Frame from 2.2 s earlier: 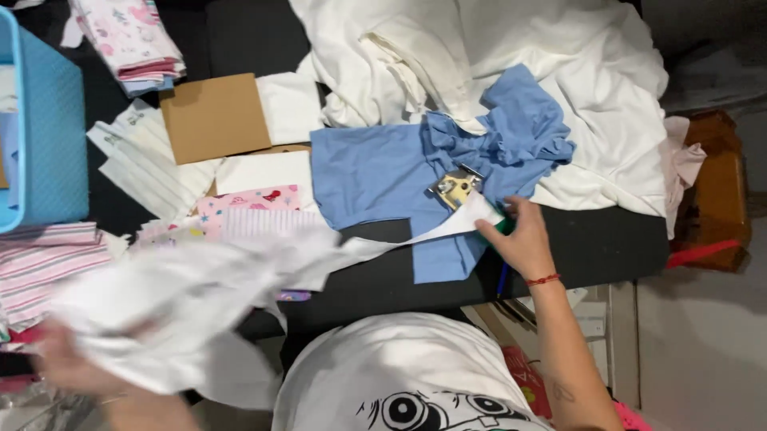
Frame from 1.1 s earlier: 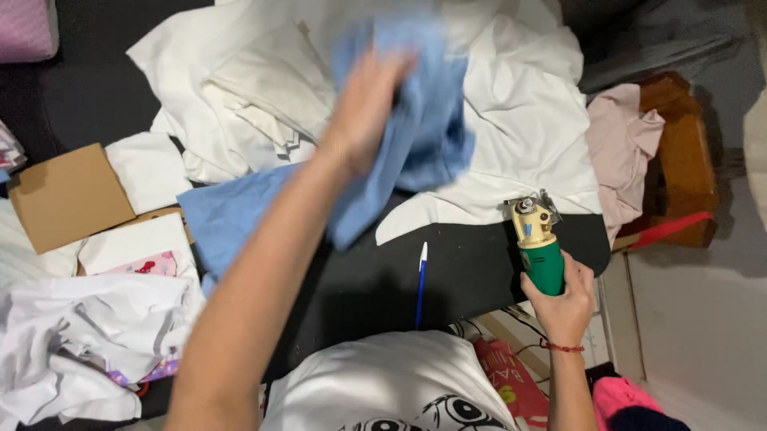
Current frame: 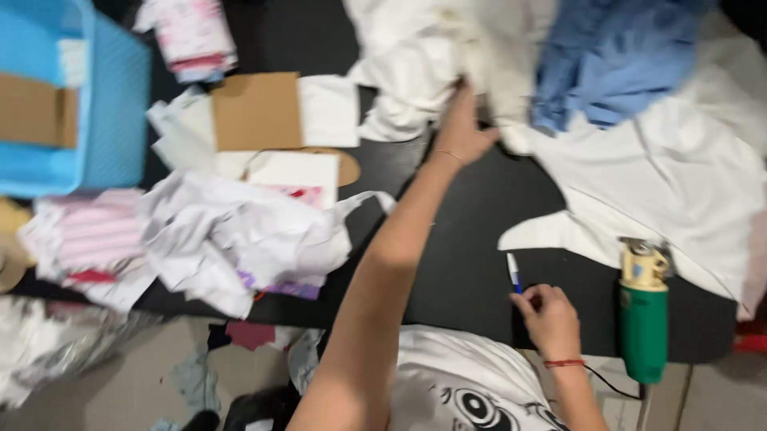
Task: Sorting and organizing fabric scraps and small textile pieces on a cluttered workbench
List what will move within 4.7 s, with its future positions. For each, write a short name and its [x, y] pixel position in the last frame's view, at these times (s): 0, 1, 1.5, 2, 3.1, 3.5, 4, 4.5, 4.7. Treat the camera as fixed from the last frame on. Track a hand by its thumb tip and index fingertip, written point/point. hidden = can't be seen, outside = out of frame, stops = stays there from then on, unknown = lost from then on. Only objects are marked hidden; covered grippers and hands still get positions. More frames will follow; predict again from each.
large white fabric scrap: [240, 237] [176, 296] [385, 205] [472, 317] [470, 318] [486, 284] [513, 285] [497, 277] [497, 277]
blue pen with white cap: [515, 280] [279, 183] outside outside outside [712, 343] [755, 350] [543, 284] [516, 281]
crumpled cream fabric: [437, 66] [426, 126] stops
left hand: [497, 133]/[479, 85] [149, 251]/[158, 231] [174, 134]/[181, 135] [280, 319]/[275, 317] [228, 271]/[246, 283] [326, 306]/[333, 311] [338, 328]/[348, 335] [237, 145]/[207, 150] [226, 129]/[216, 131]
right hand: [517, 299]/[530, 301] [235, 260]/[229, 195] [699, 141]/[686, 103] outside outside [695, 358]/[685, 324] [734, 345]/[729, 335] [520, 282]/[509, 267] [492, 283]/[477, 272]

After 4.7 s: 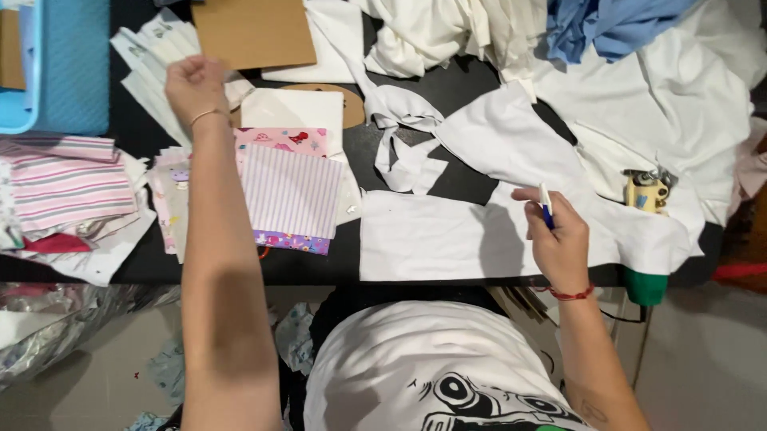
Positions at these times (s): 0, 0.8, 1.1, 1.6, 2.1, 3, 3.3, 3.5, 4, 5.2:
blue pen with white cap: [546, 210] [470, 218] [455, 217] [453, 213] [493, 231] [494, 227] [479, 249] [473, 317] [534, 198] [534, 198]
square cardboard template: [254, 26] [415, 246] [407, 246] stops
left hand: [213, 58]/[202, 61] [372, 273]/[368, 276] [367, 271]/[360, 276] [413, 270]/[415, 262] [425, 274]/[432, 248] [426, 279]/[427, 238] [428, 281]/[433, 231] [428, 293]/[435, 231] [414, 292]/[432, 245] [426, 283]/[443, 263]
right hand: [534, 207]/[517, 197] [451, 227]/[461, 217] [438, 228]/[449, 215] [431, 225]/[438, 213] [488, 206]/[483, 230] [477, 228]/[478, 224] [469, 254]/[468, 247] [466, 315]/[466, 311] [650, 237]/[661, 223] [632, 253]/[676, 224]

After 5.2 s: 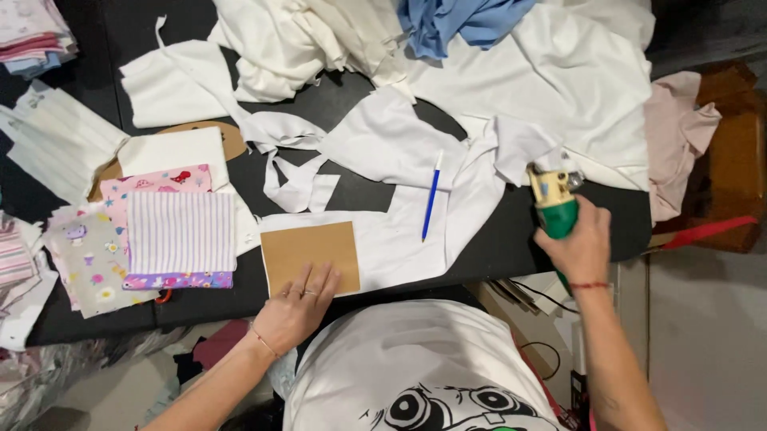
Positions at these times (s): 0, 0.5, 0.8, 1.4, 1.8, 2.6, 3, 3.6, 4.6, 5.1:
green electric rotary cutter: [556, 210] [556, 336] [455, 364] [367, 368] [358, 358] [343, 285] [393, 264] [382, 237] [330, 233] [293, 233]
square cardboard template: [310, 260] [291, 170] [283, 119] stops
left hand: [327, 298]/[338, 275] [278, 202]/[298, 184] [322, 262]/[323, 257] [327, 291]/[321, 293] [325, 293]/[319, 296] [323, 291]/[317, 294] [330, 309]/[321, 311] [326, 279]/[327, 270] [317, 279]/[324, 274] [333, 278]/[336, 265]
right hand: [540, 234]/[575, 198] [568, 334]/[542, 308] [433, 378]/[457, 326] [342, 376]/[381, 353] [329, 365]/[370, 350] [322, 289]/[366, 275] [384, 292]/[407, 247] [399, 263]/[386, 224] [351, 258]/[339, 218] [313, 260]/[308, 216]

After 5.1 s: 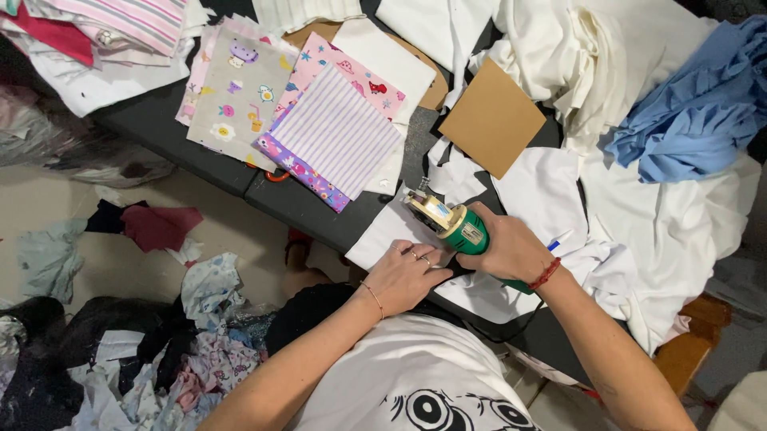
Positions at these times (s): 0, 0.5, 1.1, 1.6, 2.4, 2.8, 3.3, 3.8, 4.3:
green electric rotary cutter: [461, 230] [454, 226] [567, 265] [542, 278] [548, 297] stops
white fabric square: [395, 239] [395, 239] [411, 252] [410, 240] [341, 128] [331, 128] hidden hidden hidden
purple patterned fabric square: [301, 171] [301, 171] [301, 171] [301, 171] [294, 164] [283, 157] [350, 95] [308, 51] outside
left hand: [435, 279]/[449, 272] [433, 278]/[450, 273] [390, 253]/[388, 236] [408, 263]/[400, 252] [273, 168]/[265, 151] [264, 151]/[258, 139] [300, 97]/[289, 63] [293, 9]/[317, 13] outside
right hand: [455, 261]/[463, 219] [447, 256]/[452, 211] [539, 288]/[593, 264] [520, 302]/[576, 287] [296, 149]/[292, 134] [282, 153]/[284, 138] [376, 83]/[375, 77] [309, 22]/outside outside

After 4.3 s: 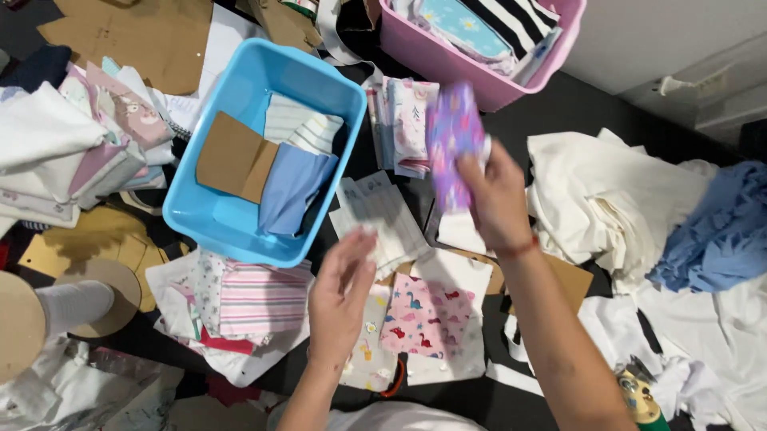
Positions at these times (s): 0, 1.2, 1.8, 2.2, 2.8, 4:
purple patterned fabric square: [455, 146] [410, 139] stops
pink dinosaur print fabric square: [428, 317] [427, 333] [423, 367] [410, 377] [404, 379] [395, 390]
pink striped and star print fabric pieces: [254, 297] [254, 297] [254, 297] [255, 284] [258, 282] [432, 345]
left hand: [372, 266]/[361, 229] [378, 408]/[380, 405] [304, 393]/[304, 380] [231, 334]/[189, 325] [227, 316]/[211, 321] [278, 339]/[272, 323]
right hand: [460, 158]/[459, 148] [476, 330]/[472, 322] [423, 385]/[417, 374] [415, 389]/[408, 377] [417, 381]/[409, 369] [440, 354]/[436, 335]

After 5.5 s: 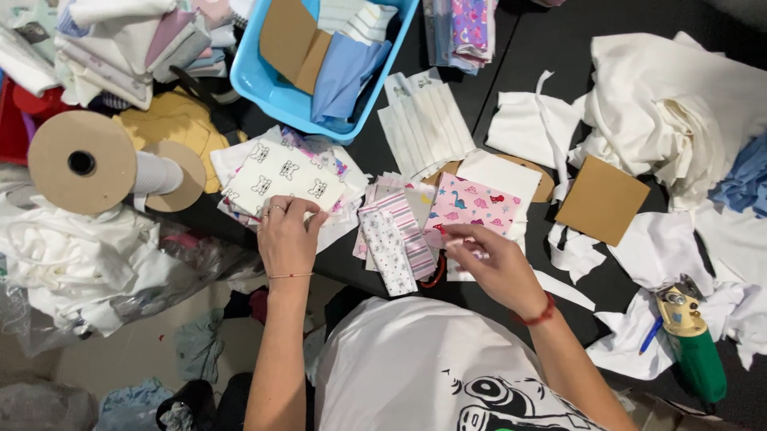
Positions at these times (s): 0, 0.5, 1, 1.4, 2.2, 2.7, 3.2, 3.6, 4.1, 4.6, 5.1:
cream striped fabric piece: [425, 129] [425, 129] [425, 123] [435, 131] [436, 133] [436, 129] [435, 128] [435, 127] [437, 125] [471, 159] [451, 229]
white dog print fabric square: [285, 182] [285, 182] [285, 182] [285, 182] [285, 182] [285, 182] [280, 181] [270, 173] [272, 165] [281, 186] [281, 186]
left hand: [325, 218]/[314, 214] [321, 211]/[313, 212] [322, 207]/[313, 209] [323, 206]/[315, 208] [319, 207]/[311, 208] [331, 208]/[319, 200] [324, 216]/[311, 210] [297, 200]/[295, 177] [290, 186]/[281, 174] [387, 231]/[365, 168] [427, 235]/[410, 191]
right hand: [452, 250]/[444, 228] [412, 178]/[410, 173] [415, 166]/[419, 165] [477, 141]/[477, 141] [480, 148]/[480, 148] [488, 152]/[487, 152] [470, 152]/[476, 148] [471, 155]/[477, 150] [477, 149]/[480, 150] [513, 200]/[515, 192] [517, 215]/[515, 207]

